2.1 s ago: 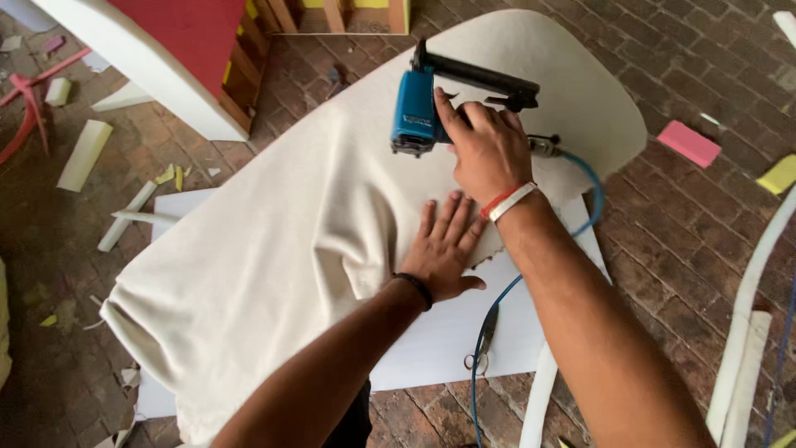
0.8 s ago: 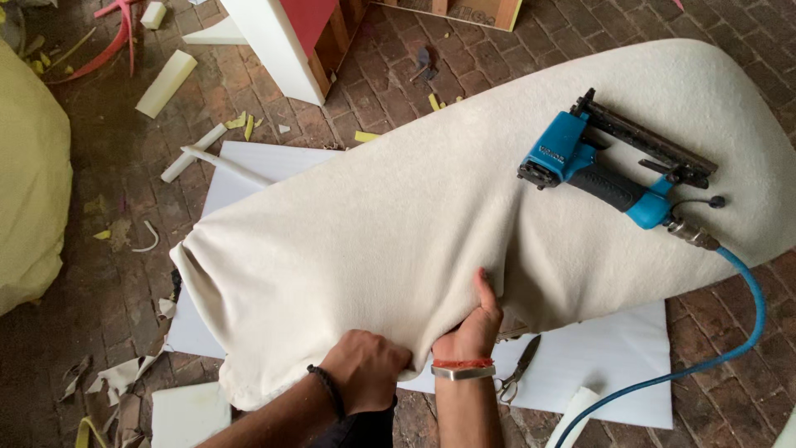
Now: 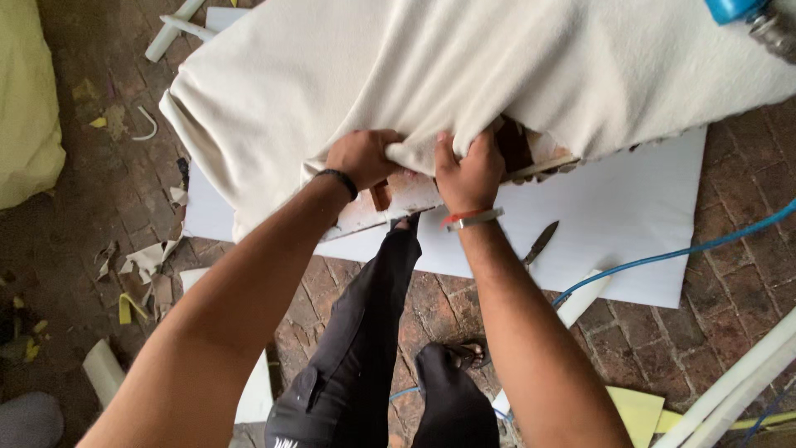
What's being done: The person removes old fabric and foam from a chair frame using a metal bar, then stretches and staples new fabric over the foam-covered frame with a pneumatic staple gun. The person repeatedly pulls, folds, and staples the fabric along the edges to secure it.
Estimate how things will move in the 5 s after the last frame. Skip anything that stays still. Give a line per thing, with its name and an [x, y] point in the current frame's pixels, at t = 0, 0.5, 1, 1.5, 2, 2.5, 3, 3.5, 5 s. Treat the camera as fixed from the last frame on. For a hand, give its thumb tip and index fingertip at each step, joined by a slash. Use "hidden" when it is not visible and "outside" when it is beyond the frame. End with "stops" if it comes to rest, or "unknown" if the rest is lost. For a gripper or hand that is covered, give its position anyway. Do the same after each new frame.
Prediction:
blue pneumatic staple gun: [736, 10] [736, 10] [736, 10] [736, 10] [736, 10] [736, 10] [736, 10] outside [532, 248]
cream upholstery fabric: [435, 75] [443, 83] [471, 47] [492, 67] [484, 81] [486, 74] [485, 76] [472, 46] [472, 84]
left hand: [405, 168]/[400, 147] [399, 173]/[393, 149] [396, 203]/[396, 211] [396, 237]/[391, 234] [386, 215]/[386, 213] [536, 172]/[563, 113] [514, 188]/[510, 117] [506, 180]/[513, 104] [496, 197]/[512, 116]
right hand: [440, 131]/[461, 121] [431, 139]/[449, 126] [537, 115]/[507, 102] [547, 117]/[532, 121] [507, 216]/[487, 225] [489, 241]/[472, 248] [495, 185]/[484, 184] outside [521, 254]/[530, 241]

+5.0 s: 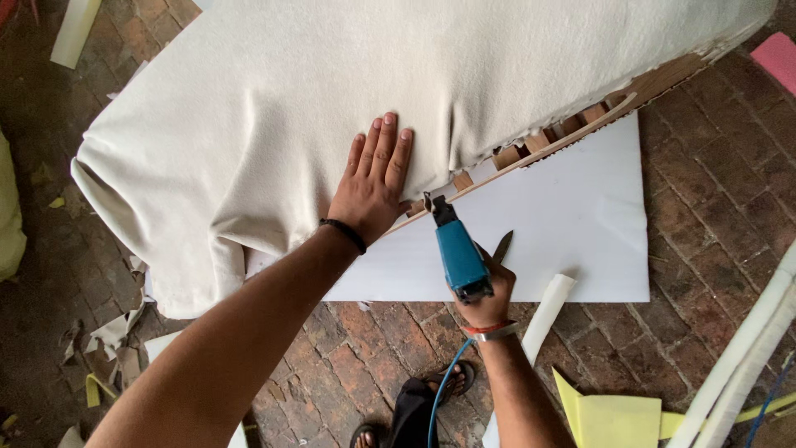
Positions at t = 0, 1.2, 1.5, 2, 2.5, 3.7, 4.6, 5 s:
blue pneumatic staple gun: [460, 255] [502, 102] stops
cream upholstery fabric: [361, 106] [351, 79] [337, 75] [336, 68] [354, 78] [365, 86] [364, 85] [362, 75]
left hand: [416, 210]/[404, 130] [434, 178]/[406, 86] [432, 172]/[397, 82] [442, 162]/[405, 81] [452, 145]/[444, 130] [461, 179]/[454, 169] [458, 153]/[463, 129] [464, 156]/[473, 143]
right hand: [452, 263]/[457, 249] outside [448, 108]/[468, 137] [495, 103]/[490, 126] [476, 134]/[461, 148] [492, 141]/[474, 169] [500, 90]/[476, 118] [498, 130]/[469, 127]

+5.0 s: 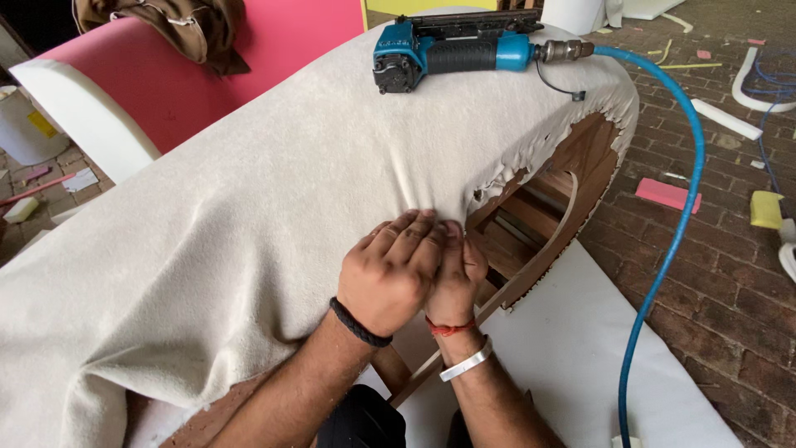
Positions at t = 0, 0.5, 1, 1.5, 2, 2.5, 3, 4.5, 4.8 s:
blue pneumatic staple gun: [451, 50] [451, 50] [451, 50] [451, 52] [516, 241] [508, 243] [426, 37] [446, 46] [446, 46]
cream upholstery fabric: [317, 187] [314, 182] [299, 173] [296, 175] [311, 186] [312, 179] [291, 177] [301, 191] [296, 183]
left hand: [431, 241]/[436, 224] [436, 227]/[423, 137] [446, 203]/[433, 125] [447, 208]/[422, 122] [444, 213]/[429, 122] [443, 243]/[411, 125] [410, 236]/[371, 165] [418, 262]/[412, 251] [356, 273]/[362, 225]
right hand: [457, 227]/[429, 233] [442, 227]/[420, 231] [476, 174]/[470, 185] [433, 111]/[455, 46] [504, 273]/[502, 262] [499, 276]/[502, 268] [411, 88]/[405, 21] [440, 212]/[437, 225] [429, 220]/[428, 250]

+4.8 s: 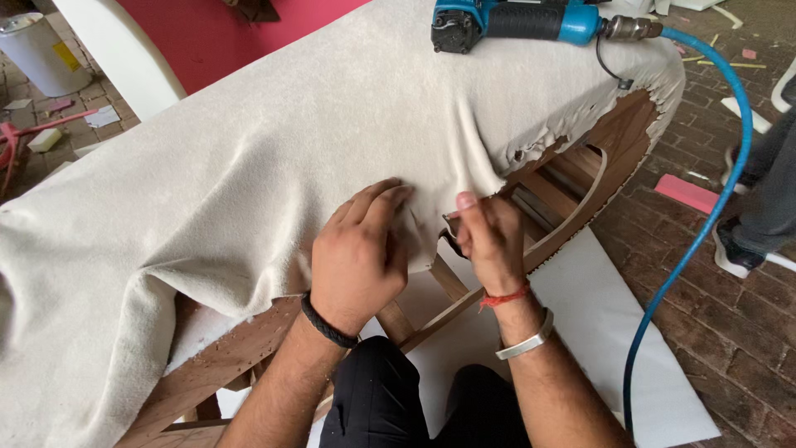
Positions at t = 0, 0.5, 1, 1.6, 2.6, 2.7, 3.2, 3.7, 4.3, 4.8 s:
cream upholstery fabric: [342, 137] [345, 137] [343, 136] [337, 139] [332, 135] [333, 134] [329, 136] [343, 112] [319, 125] [322, 128]
left hand: [393, 232]/[405, 186] [419, 206]/[409, 177] [382, 226]/[399, 201] [392, 206]/[397, 197] [384, 220]/[393, 197] [391, 223]/[397, 198] [396, 230]/[398, 186] [414, 202]/[422, 175] [398, 238]/[396, 227] [395, 224]/[391, 215]
right hand: [467, 189]/[460, 219] [439, 206]/[448, 230] [449, 215]/[449, 238] [423, 225]/[417, 247] [433, 186]/[428, 211] [436, 185]/[444, 221] [430, 216]/[434, 276] [423, 211]/[418, 255] [448, 176]/[438, 198] [452, 268]/[451, 253]

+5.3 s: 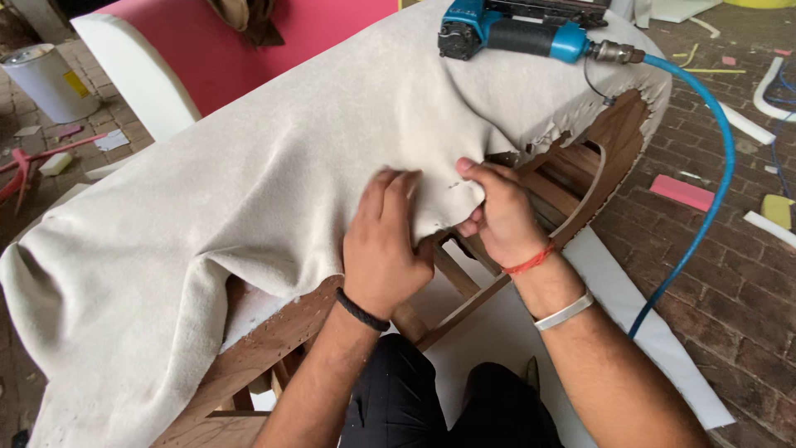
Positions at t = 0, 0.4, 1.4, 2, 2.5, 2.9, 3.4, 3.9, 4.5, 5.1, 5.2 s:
blue pneumatic staple gun: [516, 29] [516, 29] [516, 29] [516, 29] [516, 29] [516, 29] [516, 29] [516, 29] [485, 103] [479, 253] [463, 262]
cream upholstery fabric: [342, 143] [335, 111] [348, 154] [354, 143] [361, 150] [360, 156] [331, 136] [323, 133] [324, 133] [334, 136] [336, 135]
left hand: [411, 232]/[416, 195] [363, 153]/[370, 146] [407, 234]/[419, 215] [414, 231]/[420, 225] [424, 298]/[406, 279] [434, 316]/[420, 289] [423, 204]/[414, 153] [416, 216]/[408, 145] [423, 216]/[413, 141] [419, 233]/[413, 147] [413, 231]/[416, 141]
right hand: [458, 167]/[457, 190] [474, 159]/[460, 187] [447, 160]/[437, 191] [441, 201]/[434, 235] [435, 234]/[426, 269] [448, 252]/[432, 286] [424, 233]/[408, 247] [449, 192]/[445, 205] [486, 138]/[499, 82] [463, 289]/[473, 294] [453, 295]/[460, 301]

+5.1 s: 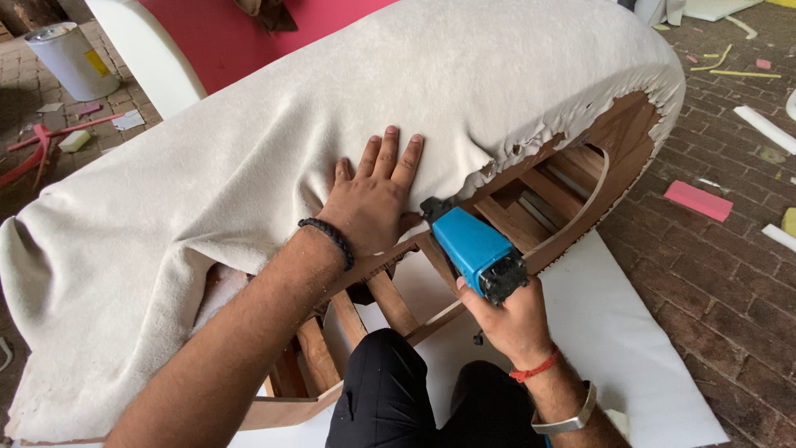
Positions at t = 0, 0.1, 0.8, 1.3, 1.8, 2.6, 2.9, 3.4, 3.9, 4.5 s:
blue pneumatic staple gun: [475, 251] [457, 259] [505, 234] [503, 225] [522, 225] [499, 206] [486, 211] [485, 212] [488, 227] [573, 10]
cream upholstery fabric: [336, 124] [338, 124] [349, 115] [358, 116] [357, 127] [349, 124] [345, 119] [349, 115] [346, 117] [328, 122]
left hand: [418, 228]/[417, 140] [412, 225]/[420, 134] [410, 235]/[384, 135] [418, 207]/[409, 197] [415, 216]/[411, 213] [427, 211]/[416, 209] [423, 217]/[418, 212] [414, 184]/[386, 138] [399, 209]/[389, 142] [509, 165]/[489, 65]
right hand: [459, 287]/[470, 292] [449, 293]/[456, 299] [477, 269]/[486, 269] [466, 257]/[473, 263] [477, 264]/[490, 258] [481, 245]/[495, 253] [478, 246]/[491, 238] [472, 252]/[480, 258] [468, 263]/[478, 265] [542, 94]/[556, 20]

